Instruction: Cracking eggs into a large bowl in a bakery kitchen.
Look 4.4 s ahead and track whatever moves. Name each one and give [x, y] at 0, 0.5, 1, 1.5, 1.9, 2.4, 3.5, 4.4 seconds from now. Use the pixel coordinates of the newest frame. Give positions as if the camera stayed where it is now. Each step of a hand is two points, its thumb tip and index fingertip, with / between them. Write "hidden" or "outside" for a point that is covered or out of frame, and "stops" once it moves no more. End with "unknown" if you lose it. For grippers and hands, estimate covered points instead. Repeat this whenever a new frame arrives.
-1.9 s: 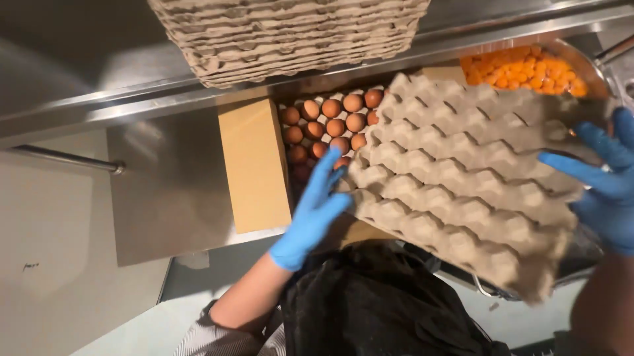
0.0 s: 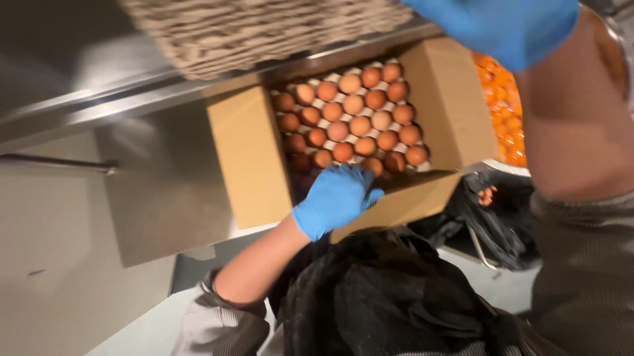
brown egg: [417, 155] [397, 164] [510, 197] [554, 190] [553, 165] [608, 167] hidden hidden
brown egg: [409, 134] [409, 134] [409, 134] [409, 134] [409, 134] [407, 144] [552, 193] [588, 203]
left hand: [381, 197]/[368, 181] [390, 174]/[393, 168] [486, 212]/[486, 170] [385, 156]/[372, 142] [373, 155]/[372, 137] [370, 153]/[363, 137] [385, 120]/[383, 105] [414, 142]/[405, 113]

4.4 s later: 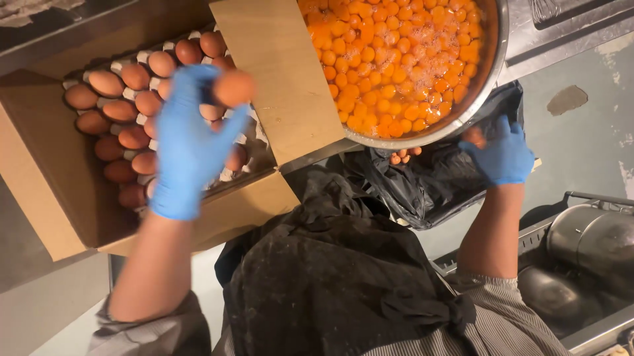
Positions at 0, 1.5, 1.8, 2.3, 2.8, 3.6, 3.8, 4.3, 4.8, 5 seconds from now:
brown egg: [234, 88] [514, 98] hidden hidden hidden hidden hidden hidden hidden hidden
brown egg: [224, 65] [199, 57] [294, 74] [425, 132] [424, 101] hidden hidden hidden hidden hidden
brown egg: [213, 44] [213, 44] [213, 44] [213, 44] [217, 44] [394, 136] [422, 124] [438, 103] [490, 133] hidden
brown egg: [235, 157] [235, 157] [235, 157] [235, 157] [235, 157] [235, 157] [235, 157] [233, 155] [231, 125] [361, 141]
left hand: [255, 113]/[233, 79] [210, 75]/[192, 42] [304, 98]/[284, 56] [302, 77]/[288, 55] [204, 55]/[205, 25] [398, 150]/[385, 117] [360, 135]/[344, 102] [222, 172]/[225, 153] [243, 144]/[231, 110] [355, 159]/[351, 121]
right hand: [464, 135]/[499, 114] [487, 101]/[511, 87] [463, 135]/[501, 110] [410, 130]/[424, 113] [407, 104]/[425, 91] [397, 139]/[430, 98] [404, 124]/[421, 104] [420, 101]/[440, 89] [472, 124]/[506, 102] [406, 147]/[447, 105]

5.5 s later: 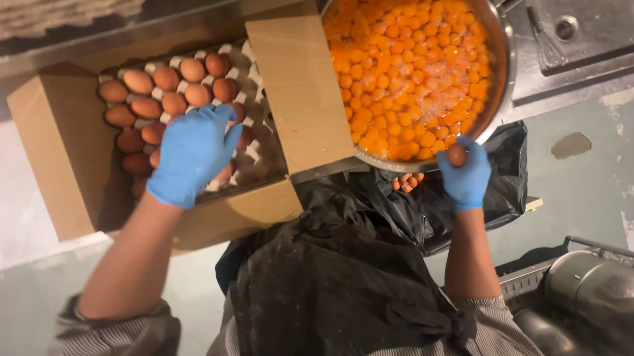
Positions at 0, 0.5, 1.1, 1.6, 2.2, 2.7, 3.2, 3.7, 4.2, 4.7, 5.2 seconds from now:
brown egg: [456, 154] [484, 117] hidden hidden hidden hidden hidden hidden hidden hidden hidden
brown egg: [243, 136] [236, 127] [430, 145] [458, 129] [447, 169] hidden hidden hidden hidden hidden hidden
light brown egg: [235, 112] [235, 112] [235, 112] [238, 112] [343, 123] [443, 150] [468, 108] hidden hidden hidden hidden
brown egg: [225, 89] [225, 89] [225, 89] [225, 89] [225, 89] [225, 89] [232, 80] [394, 140] [452, 148] [491, 129] hidden
brown egg: [217, 64] [217, 64] [217, 64] [217, 64] [217, 64] [217, 64] [217, 64] [217, 64] [217, 64] [208, 57] [406, 162]
left hand: [242, 128]/[229, 118] [238, 140]/[227, 121] [384, 154]/[381, 119] [246, 130]/[224, 110] [343, 139]/[341, 105] [276, 110]/[267, 84] [225, 91]/[214, 75] [391, 153]/[381, 116] [224, 80]/[208, 60] [213, 70]/[201, 47] [403, 173]/[396, 140]
right hand: [439, 150]/[458, 138] [467, 115]/[484, 109] [414, 148]/[434, 123] [443, 125]/[462, 116] [443, 149]/[492, 119] [432, 143]/[446, 132] [453, 108]/[471, 102] [401, 157]/[437, 122] [434, 148]/[449, 137] [470, 123]/[488, 116] [390, 166]/[419, 131]

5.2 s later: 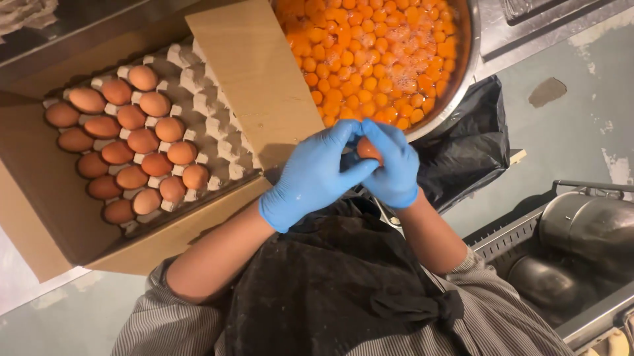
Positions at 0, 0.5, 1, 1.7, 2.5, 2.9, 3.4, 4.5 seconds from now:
brown egg: [369, 149] [432, 117] [487, 108] hidden hidden hidden hidden hidden
brown egg: [195, 176] [195, 176] [191, 166] [420, 129] [481, 115] hidden hidden hidden
brown egg: [182, 152] [182, 152] [182, 152] [175, 144] [164, 132] [371, 144] [436, 123] hidden
brown egg: [169, 130] [169, 130] [169, 130] [169, 130] [169, 130] [169, 130] [173, 130] [339, 150]
left hand: [365, 161]/[355, 128] [191, 198]/[180, 177] [193, 182]/[190, 167] [242, 137]/[224, 108] [183, 149]/[160, 122] [365, 153]/[357, 113] [189, 144]/[167, 128] [339, 164]/[331, 126]
right hand: [358, 154]/[380, 116] [418, 119]/[433, 105] [463, 105]/[483, 94] [408, 124]/[423, 110] [466, 113]/[485, 102] [362, 152]/[380, 116] [422, 124]/[437, 111] [389, 146]/[415, 117]

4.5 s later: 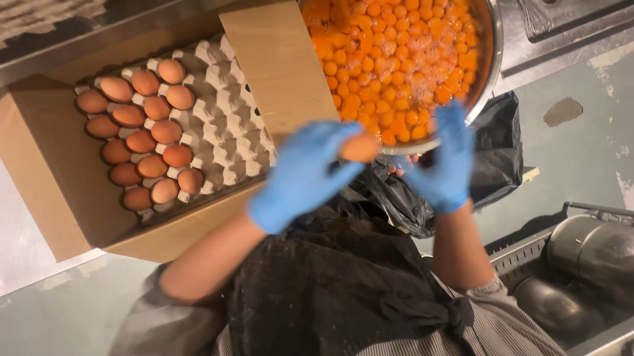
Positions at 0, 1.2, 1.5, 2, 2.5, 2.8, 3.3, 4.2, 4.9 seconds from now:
brown egg: [360, 148] [483, 132] hidden hidden hidden hidden hidden hidden hidden
brown egg: [180, 97] [201, 72] [383, 139] [441, 127] [491, 119] hidden hidden hidden hidden
brown egg: [170, 71] [170, 71] [170, 71] [167, 78] [154, 65] [347, 127] [436, 146] [436, 149] hidden
brown egg: [145, 82] [145, 82] [145, 82] [145, 82] [145, 82] [145, 82] [145, 82] [144, 74] [402, 144]
left hand: [355, 163]/[349, 125] [211, 97]/[195, 67] [377, 146]/[371, 114] [178, 94]/[165, 58] [169, 78]/[150, 54] [352, 141]/[335, 107] [166, 92]/[140, 86] [153, 88]/[134, 80] [355, 155]/[352, 121]
right hand: [403, 148]/[433, 119] [470, 130]/[516, 105] [373, 147]/[396, 115] [427, 125]/[443, 111] [477, 116]/[499, 105] [399, 143]/[442, 102] [424, 143]/[440, 128] [470, 138]/[503, 122] [380, 148]/[395, 120]

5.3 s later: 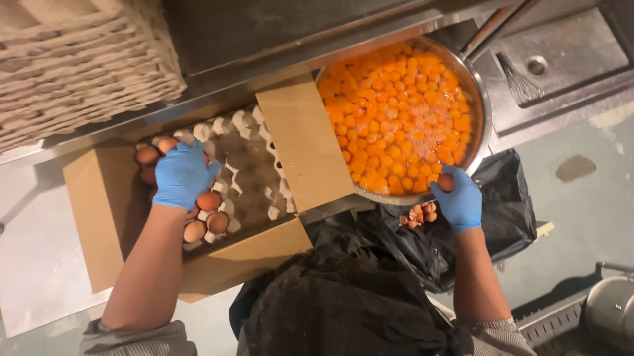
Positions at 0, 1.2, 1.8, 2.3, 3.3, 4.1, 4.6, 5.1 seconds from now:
brown egg: [202, 158] [416, 180] [434, 168] [501, 175] hidden hidden hidden hidden
brown egg: [197, 173] [197, 173] [201, 181] [197, 163] [445, 168] hidden hidden hidden
reddish brown egg: [208, 200] [208, 200] [208, 200] [208, 200] [209, 195] [358, 191] [438, 187] [486, 170]
brown egg: [217, 222] [217, 222] [217, 222] [217, 222] [217, 222] [217, 222] [209, 218] [207, 212]
left hand: [221, 162]/[203, 151] [342, 185]/[339, 155] [211, 193]/[189, 181] [205, 175]/[194, 160] [214, 210]/[199, 194] [353, 204]/[346, 170] [212, 225]/[198, 214] [210, 221]/[198, 211]
right hand: [432, 181]/[445, 169] [397, 187]/[412, 165] [418, 167]/[432, 155] [485, 173]/[507, 162] [429, 168]/[447, 158] [375, 202]/[389, 166] [423, 186]/[437, 176] [466, 171]/[485, 162]

